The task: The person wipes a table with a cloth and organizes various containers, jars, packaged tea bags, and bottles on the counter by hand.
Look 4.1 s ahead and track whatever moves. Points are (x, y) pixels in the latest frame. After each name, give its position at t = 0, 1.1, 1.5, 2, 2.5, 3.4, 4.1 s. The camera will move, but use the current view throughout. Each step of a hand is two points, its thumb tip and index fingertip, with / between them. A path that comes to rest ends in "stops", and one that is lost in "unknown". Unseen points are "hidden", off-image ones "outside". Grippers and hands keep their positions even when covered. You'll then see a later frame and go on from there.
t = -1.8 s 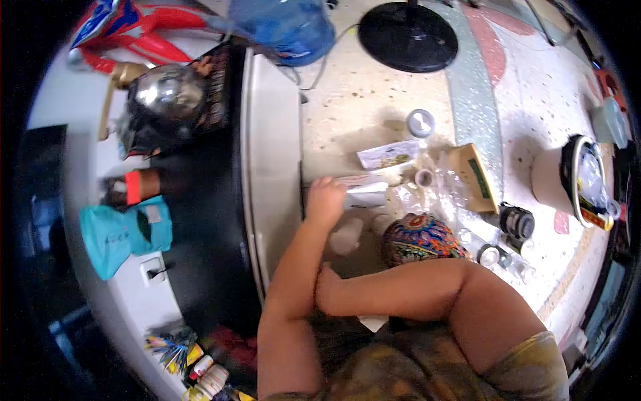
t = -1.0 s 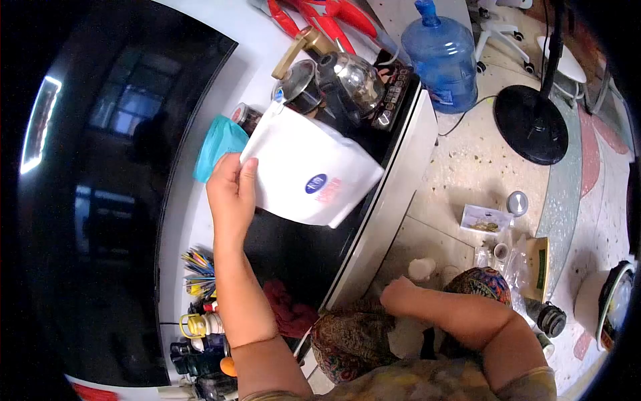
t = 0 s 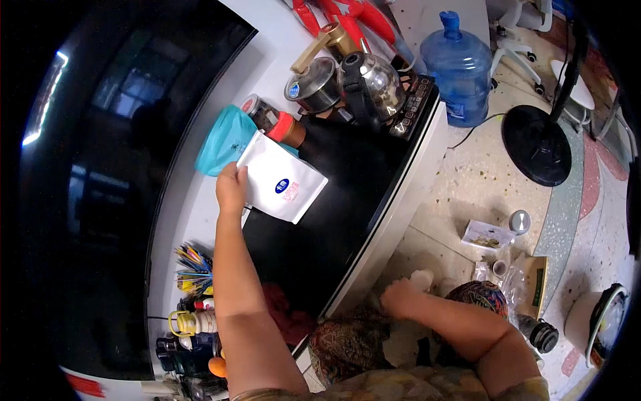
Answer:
tea pouch with flower picture: (488, 236) (482, 236) (479, 242) (469, 240) (297, 273) (222, 221) (222, 240)
left hand: (244, 169)/(240, 169) (377, 272)/(376, 269) (363, 277)/(362, 273) (354, 280)/(352, 279) (283, 273)/(276, 267) (243, 276)/(239, 271) (249, 275)/(242, 270)
right hand: (395, 311)/(395, 304) (504, 228)/(507, 217) (501, 236)/(503, 234) (491, 224)/(495, 223) (287, 256)/(291, 246) (199, 211)/(204, 203) (193, 234)/(199, 227)

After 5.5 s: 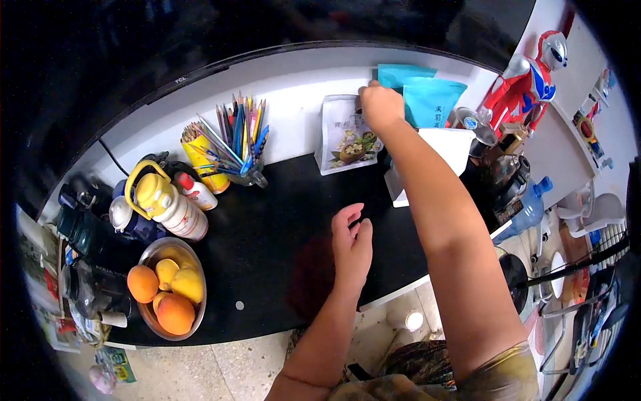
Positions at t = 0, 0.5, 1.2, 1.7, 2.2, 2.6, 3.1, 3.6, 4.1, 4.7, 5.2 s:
pale pink thermos: (407, 320) (407, 320) (407, 320) (419, 323) (437, 327) (448, 277) (363, 163) (372, 148) (377, 148) stops
left hand: (367, 223)/(359, 208) (363, 218)/(357, 207) (415, 246)/(410, 233) (401, 245)/(397, 236) (388, 241)/(383, 230) (372, 235)/(368, 224) (329, 222)/(323, 213) (331, 222)/(324, 211) (336, 222)/(332, 211) (396, 249)/(393, 239) (421, 284)/(429, 272)
right hand: (369, 103)/(366, 100) (437, 166)/(434, 150) (444, 348)/(451, 330) (399, 326)/(411, 309) (446, 339)/(463, 309) (464, 298)/(484, 246) (365, 162)/(369, 118) (372, 143)/(377, 108) (379, 135)/(388, 106) (517, 310)/(523, 299) (489, 392)/(491, 388)

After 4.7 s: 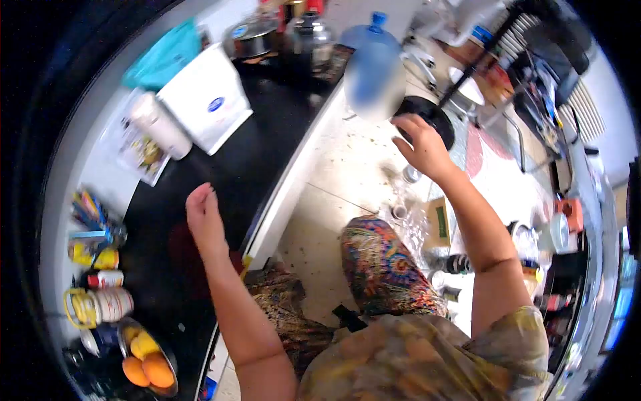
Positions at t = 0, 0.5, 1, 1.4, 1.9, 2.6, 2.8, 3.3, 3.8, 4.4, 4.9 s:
glass mug with silver lid: (411, 174) (411, 174) (411, 174) (410, 176) (416, 160) (289, 75) (266, 73) (259, 71) stops
left hand: (210, 192)/(206, 186) (274, 195)/(269, 180) (270, 200)/(266, 175) (272, 199)/(268, 174) (273, 196)/(268, 173) (269, 202)/(262, 176) (268, 201)/(262, 178) (268, 200)/(264, 175) (268, 196)/(264, 178) (271, 200)/(264, 174) (299, 251)/(294, 230)
right hand: (398, 140)/(395, 124) (473, 230)/(472, 226) (402, 201)/(404, 200) (402, 187)/(400, 190) (414, 177)/(416, 183) (308, 79)/(309, 89) (281, 72)/(285, 82) (272, 67)/(275, 76) (381, 151)/(374, 153) (481, 264)/(479, 262) (438, 240)/(441, 238)

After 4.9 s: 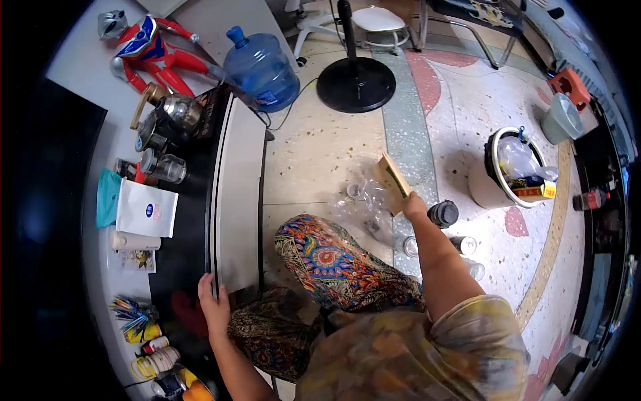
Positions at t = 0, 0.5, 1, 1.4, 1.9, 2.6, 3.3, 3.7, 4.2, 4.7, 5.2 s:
pale pink thermos: (135, 242) (135, 242) (135, 242) (135, 242) (135, 242) (132, 239) (125, 291) stops
kraft paper tea bag with green label: (393, 183) (398, 155) (268, 140) (179, 258) (168, 279) (177, 246) (171, 257) (172, 257) (171, 255) (158, 267) (139, 281)
left hand: (221, 287)/(212, 274) (210, 305)/(202, 295) (220, 258)/(203, 241) (165, 286)/(145, 271) (153, 299)/(145, 289) (133, 236)/(122, 246) (125, 284)/(118, 295) (126, 276)/(120, 288) (129, 279)/(124, 292) (150, 285)/(142, 278) (129, 305)/(128, 303)
right hand: (403, 201)/(409, 196) (419, 158)/(421, 159) (303, 112)/(298, 105) (155, 231)/(162, 223) (138, 258)/(141, 251) (153, 224)/(152, 222) (145, 232)/(144, 233) (146, 235)/(144, 233) (145, 233)/(143, 230) (135, 244)/(132, 242) (160, 239)/(144, 232)

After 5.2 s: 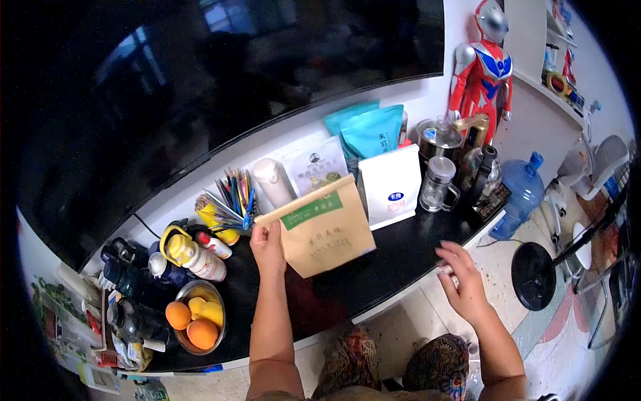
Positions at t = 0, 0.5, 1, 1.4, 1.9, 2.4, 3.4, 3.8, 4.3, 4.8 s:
kraft paper tea bag with green label: (320, 228) (321, 197) stops
black bottle with green button: outside outside outside outside outside outside (550, 355) (420, 327) (284, 274) (228, 256)
left hand: (275, 221)/(274, 216) (283, 190)/(283, 187) (280, 206)/(269, 202) (287, 247)/(290, 250) (363, 290)/(365, 284) (389, 314)/(391, 308) (471, 366)/(479, 341) (417, 384)/(370, 349) (288, 325)/(234, 295) (234, 279)/(196, 267)
right hand: (441, 275)/(441, 252) (505, 350)/(504, 347) (507, 374)/(505, 374) outside outside outside unknown

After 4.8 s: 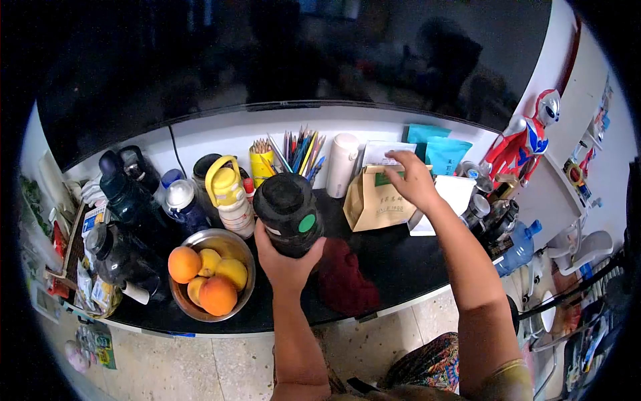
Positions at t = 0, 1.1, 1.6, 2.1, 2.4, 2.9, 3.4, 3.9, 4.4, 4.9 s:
tea pouch with flower picture: (381, 154) (381, 154) (381, 154) (381, 154) (381, 154) (381, 154) (381, 154) (381, 154) (379, 172) (376, 183)
pale pink thermos: (342, 165) (332, 168) (322, 193) (306, 197) (294, 193) (295, 180) stops
kraft paper tea bag with green label: (381, 198) (381, 198) (381, 198) (381, 198) (381, 198) (381, 198) (386, 201) (384, 217) stops
black bottle with green button: (289, 214) (277, 224) (271, 224) (266, 227) (262, 228) (263, 228) (266, 228) (273, 228) (284, 229) (287, 228)
left hand: (320, 241)/(269, 214) (299, 243)/(246, 222) (296, 244)/(244, 223) (295, 245)/(244, 225) (291, 245)/(239, 226) (294, 245)/(244, 226) (298, 246)/(246, 226) (299, 247)/(250, 224) (307, 246)/(258, 224) (305, 246)/(255, 225)
right hand: (388, 172)/(389, 155) (334, 157)/(343, 130) (328, 188)/(329, 159) (305, 194)/(308, 164) (290, 190)/(295, 165) (319, 164)/(321, 142) (404, 176)/(400, 173) (394, 203)/(391, 187) (391, 156)/(387, 149) (391, 174)/(390, 169)

